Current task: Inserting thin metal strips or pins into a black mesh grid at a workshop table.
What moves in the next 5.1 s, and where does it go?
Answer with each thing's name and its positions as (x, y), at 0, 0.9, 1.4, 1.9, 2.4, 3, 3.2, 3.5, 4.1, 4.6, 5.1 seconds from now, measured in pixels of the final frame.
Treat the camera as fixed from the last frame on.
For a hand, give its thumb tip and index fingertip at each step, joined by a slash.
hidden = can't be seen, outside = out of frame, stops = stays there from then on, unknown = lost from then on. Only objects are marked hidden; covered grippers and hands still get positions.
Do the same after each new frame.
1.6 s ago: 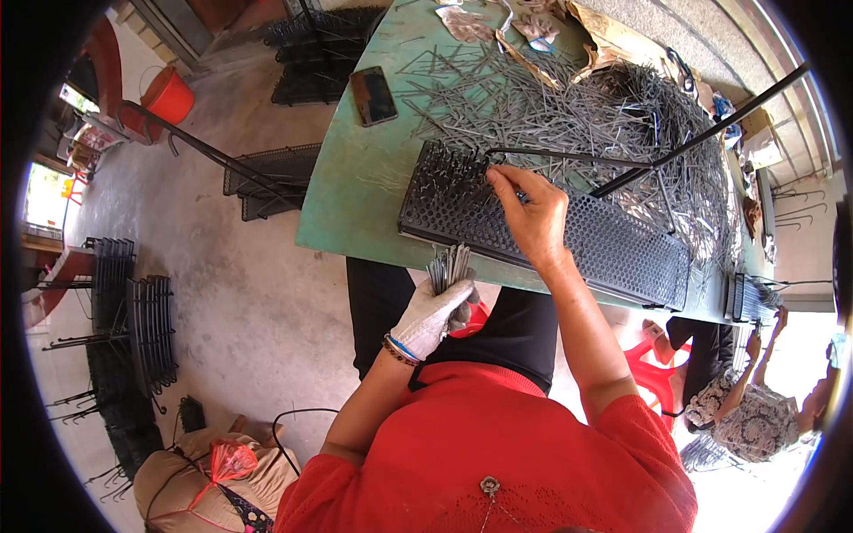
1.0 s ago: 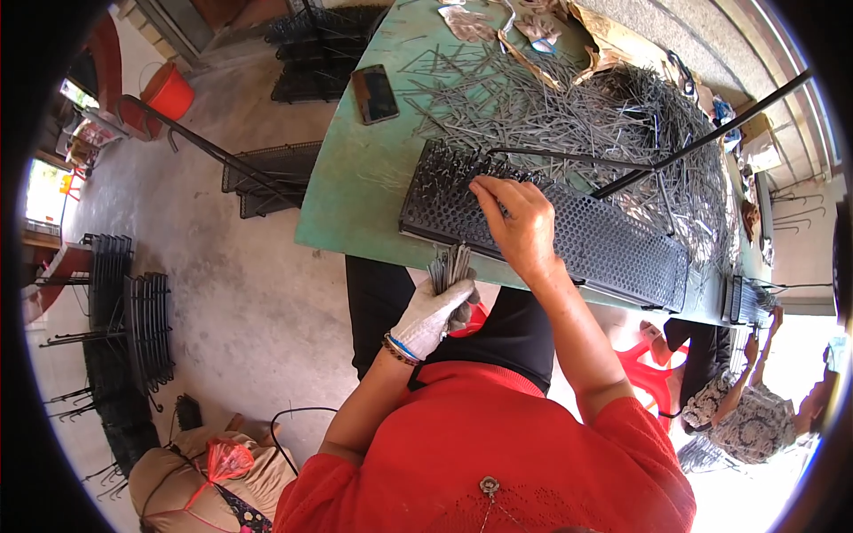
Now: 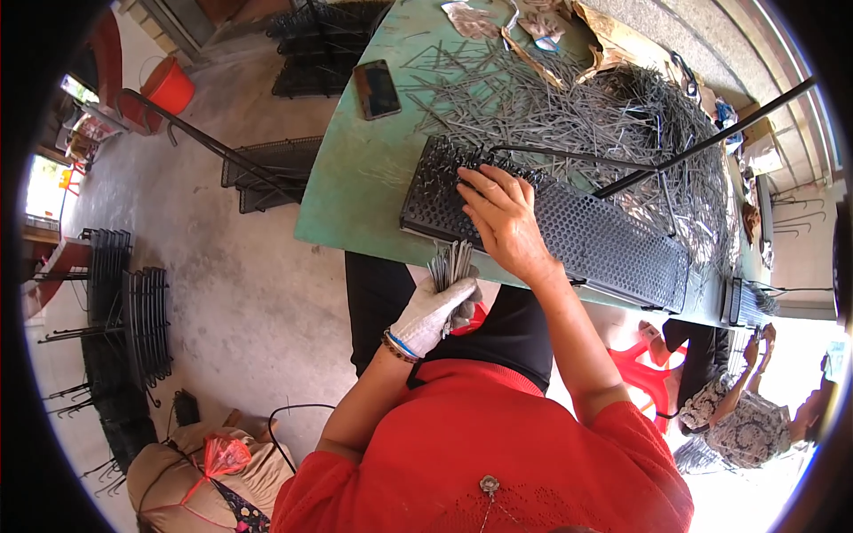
bundle of thin metal strips: (450, 264) (439, 261) (424, 259) (417, 259) (401, 260) (397, 254) (399, 255) (403, 262) (402, 260) (397, 259) (409, 263)
thin metal strip: hidden (454, 246) (445, 244) (437, 171) (424, 186) hidden hidden hidden hidden hidden hidden
thin metal strip: hidden hidden hidden hidden hidden (417, 233) (438, 202) (449, 173) (427, 194) hidden hidden
thin metal strip: hidden hidden hidden hidden hidden hidden hidden hidden (425, 245) (426, 233) (458, 176)
left hand: (470, 282)/(475, 280) (460, 277)/(464, 273) (442, 273)/(448, 277) (430, 272)/(439, 282) (420, 272)/(428, 276) (415, 264)/(424, 267) (417, 265)/(425, 266) (420, 272)/(428, 273) (420, 269)/(426, 269) (420, 265)/(427, 266) (430, 274)/(436, 277)
right hand: (474, 209)/(467, 187) (472, 219)/(474, 201) (450, 228)/(447, 229) (443, 173)/(448, 162) (431, 191)/(431, 183) (422, 233)/(424, 218) (448, 201)/(451, 189) (451, 180)/(458, 168) (436, 200)/(433, 190) (432, 237)/(434, 219) (464, 184)/(472, 170)

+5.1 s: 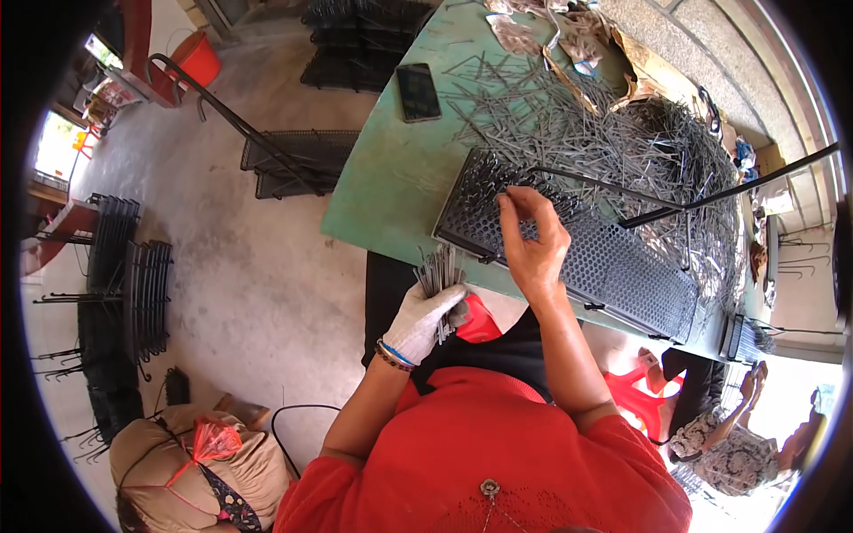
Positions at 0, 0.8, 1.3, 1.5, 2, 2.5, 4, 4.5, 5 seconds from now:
bundle of thin metal strips: (439, 273) (436, 268) (433, 269) (432, 271) (437, 268) (430, 271) (445, 279) (453, 279) (455, 278)
thin metal strip: (501, 195) (477, 212) hidden hidden hidden hidden hidden hidden hidden
thin metal strip: hidden (462, 258) (462, 262) (460, 262) (462, 261) (476, 191) hidden hidden hidden
thin metal strip: hidden hidden hidden hidden hidden hidden (479, 267) (512, 191) (496, 209)
left hand: (459, 286)/(463, 289) (456, 280)/(460, 281) (455, 281)/(458, 281) (454, 283)/(457, 283) (458, 281)/(465, 278) (449, 279)/(454, 282) (467, 288)/(472, 297) (469, 291)/(477, 292) (472, 293)/(480, 301)
right hand: (506, 203)/(515, 190) (485, 221)/(483, 211) (490, 220)/(485, 208) (482, 223)/(479, 215) (465, 255)/(467, 250) (483, 199)/(485, 187) (490, 244)/(487, 245) (517, 200)/(526, 186) (504, 214)/(508, 204)

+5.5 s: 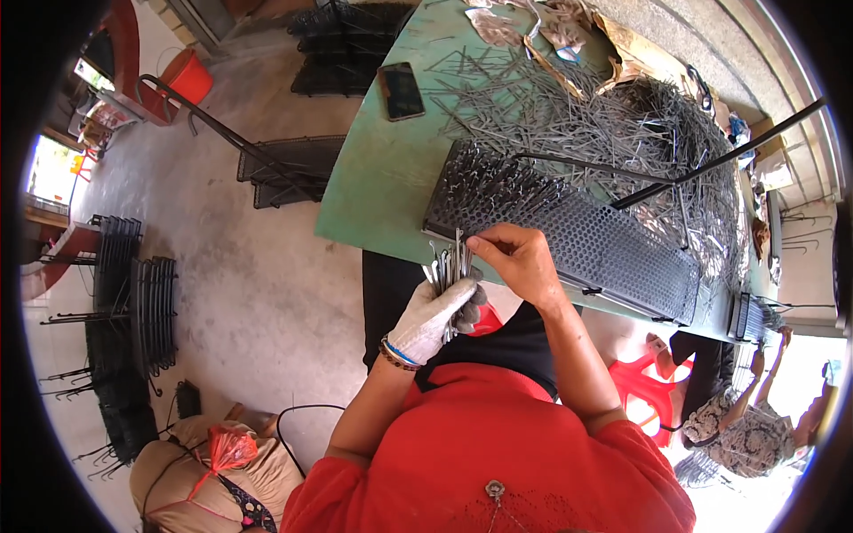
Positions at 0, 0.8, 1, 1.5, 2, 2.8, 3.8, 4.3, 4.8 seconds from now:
bundle of thin metal strips: (449, 269) (444, 269) (442, 268) (446, 270) (454, 270) (452, 273) (469, 273) stops
thin metal strip: hidden (485, 252) (507, 217) (503, 188) (485, 195) hidden hidden hidden hidden
thin metal strip: hidden (467, 241) (465, 239) (468, 243) (477, 247) (478, 250) (496, 248) (544, 195) (523, 180)
left hand: (467, 280)/(477, 284) (460, 276)/(469, 276) (462, 279)/(467, 276) (461, 282)/(467, 283) (468, 286)/(474, 291) (467, 286)/(473, 291) (484, 288)/(490, 290) stops
right hand: (474, 243)/(476, 239) (500, 239)/(497, 239) (525, 209)/(533, 193) (504, 199)/(508, 181) (495, 214)/(492, 198) (493, 210)/(492, 203) (501, 255)/(497, 254) (546, 208)/(548, 193) (529, 190)/(532, 178)

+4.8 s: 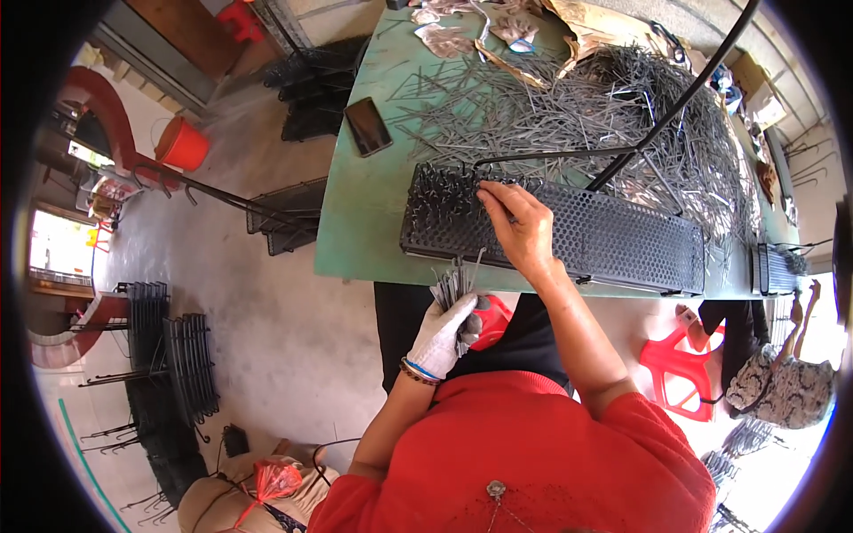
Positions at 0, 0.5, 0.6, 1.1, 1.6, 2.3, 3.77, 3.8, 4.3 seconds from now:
thin metal strip: (477, 264) (473, 262) (469, 260) (481, 201) (457, 203) hidden hidden hidden hidden
left hand: (470, 298)/(480, 298) (462, 296)/(468, 297) (459, 296)/(466, 296) (468, 297)/(475, 294) (466, 301)/(475, 300) (459, 298)/(467, 296) (457, 301)/(464, 291) stops
right hand: (486, 196)/(486, 184) (474, 222)/(474, 207) (479, 228)/(481, 213) (486, 205)/(488, 195) (466, 210)/(466, 198) (457, 246)/(464, 234) (441, 219)/(435, 206) (441, 221)/(436, 207) (444, 227)/(434, 216)

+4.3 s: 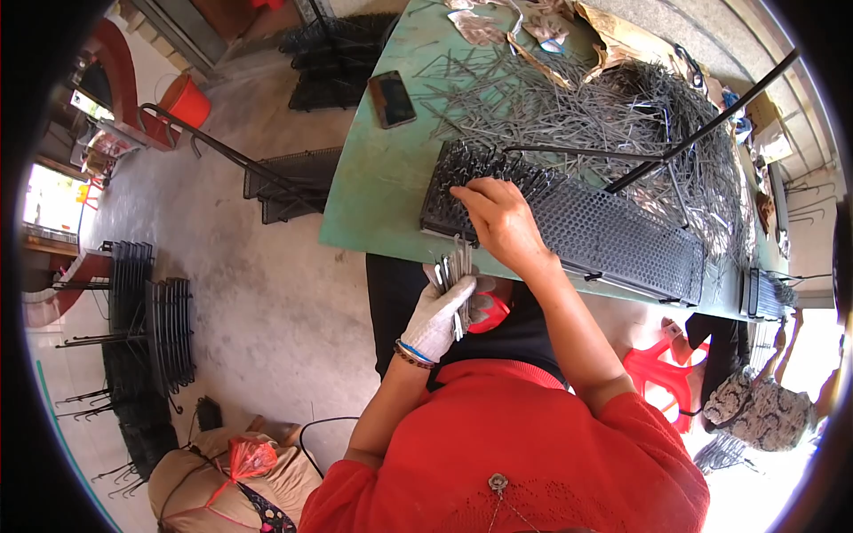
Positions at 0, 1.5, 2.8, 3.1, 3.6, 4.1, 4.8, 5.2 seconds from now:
bundle of thin metal strips: (454, 269) (458, 273) (453, 271) (444, 269) (428, 270) (424, 271) (433, 275) (433, 275)
thin metal strip: hidden hidden (480, 236) (471, 220) (465, 206) (457, 200) hidden hidden
thin metal strip: hidden hidden hidden hidden (439, 227) (430, 224) (455, 176) (447, 180)
left hand: (468, 281)/(474, 273) (474, 284)/(481, 275) (469, 281)/(478, 278) (460, 274)/(469, 273) (439, 272)/(448, 273) (434, 275)/(444, 275) (453, 279)/(461, 288) (449, 282)/(457, 283)
right hand: (469, 207)/(461, 194) (476, 193)/(484, 177) (488, 209)/(488, 207) (480, 191)/(481, 189) (486, 181)/(492, 168) (466, 203)/(468, 192) (458, 186)/(462, 168) (452, 187)/(455, 168)

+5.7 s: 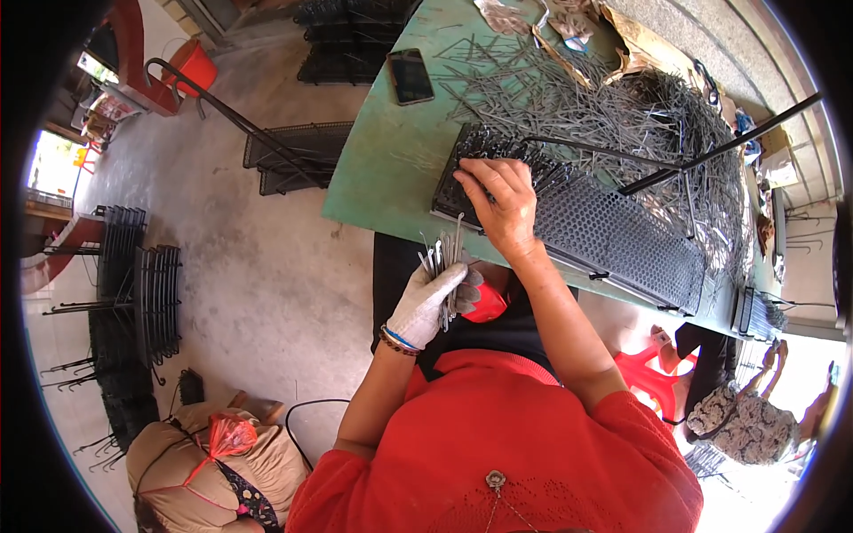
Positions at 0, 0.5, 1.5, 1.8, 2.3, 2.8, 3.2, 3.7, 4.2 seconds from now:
bundle of thin metal strips: (444, 257) (445, 260) (424, 255) (412, 252) (368, 167) (388, 169) (353, 175) (438, 257) (487, 264)
thin metal strip: (458, 232) (463, 234) (464, 190) (461, 144) (452, 162) (448, 177) hidden hidden hidden
thin metal strip: hidden hidden (459, 222) (438, 222) (385, 139) (409, 147) (374, 148) (478, 244) (520, 164)
left hand: (459, 268)/(466, 265) (461, 270)/(467, 264) (441, 262)/(451, 267) (427, 257)/(438, 265) (384, 171)/(383, 164) (401, 173)/(395, 163) (374, 179)/(374, 172) (459, 265)/(469, 266) (504, 276)/(512, 286)
right hand: (465, 177)/(470, 162) (458, 187)/(464, 175) (479, 162)/(479, 155) (466, 152)/(473, 137) (460, 167)/(462, 155) (456, 184)/(454, 175) (452, 182)/(452, 175) (481, 225)/(477, 214) (519, 178)/(528, 157)

